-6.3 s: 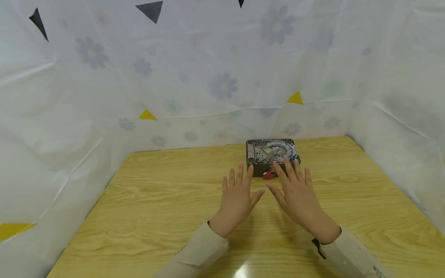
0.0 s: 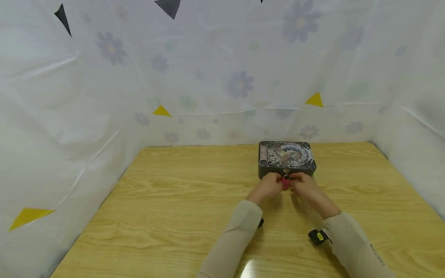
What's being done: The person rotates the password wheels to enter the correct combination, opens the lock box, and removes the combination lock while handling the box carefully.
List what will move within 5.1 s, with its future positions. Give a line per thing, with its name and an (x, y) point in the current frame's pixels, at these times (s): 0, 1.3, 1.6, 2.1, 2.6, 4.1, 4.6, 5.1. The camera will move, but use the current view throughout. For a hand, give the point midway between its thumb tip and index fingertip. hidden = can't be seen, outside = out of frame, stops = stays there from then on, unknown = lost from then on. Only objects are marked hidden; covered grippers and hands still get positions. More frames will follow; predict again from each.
right hand: (294, 179) (291, 180) (289, 181) (288, 182) stops

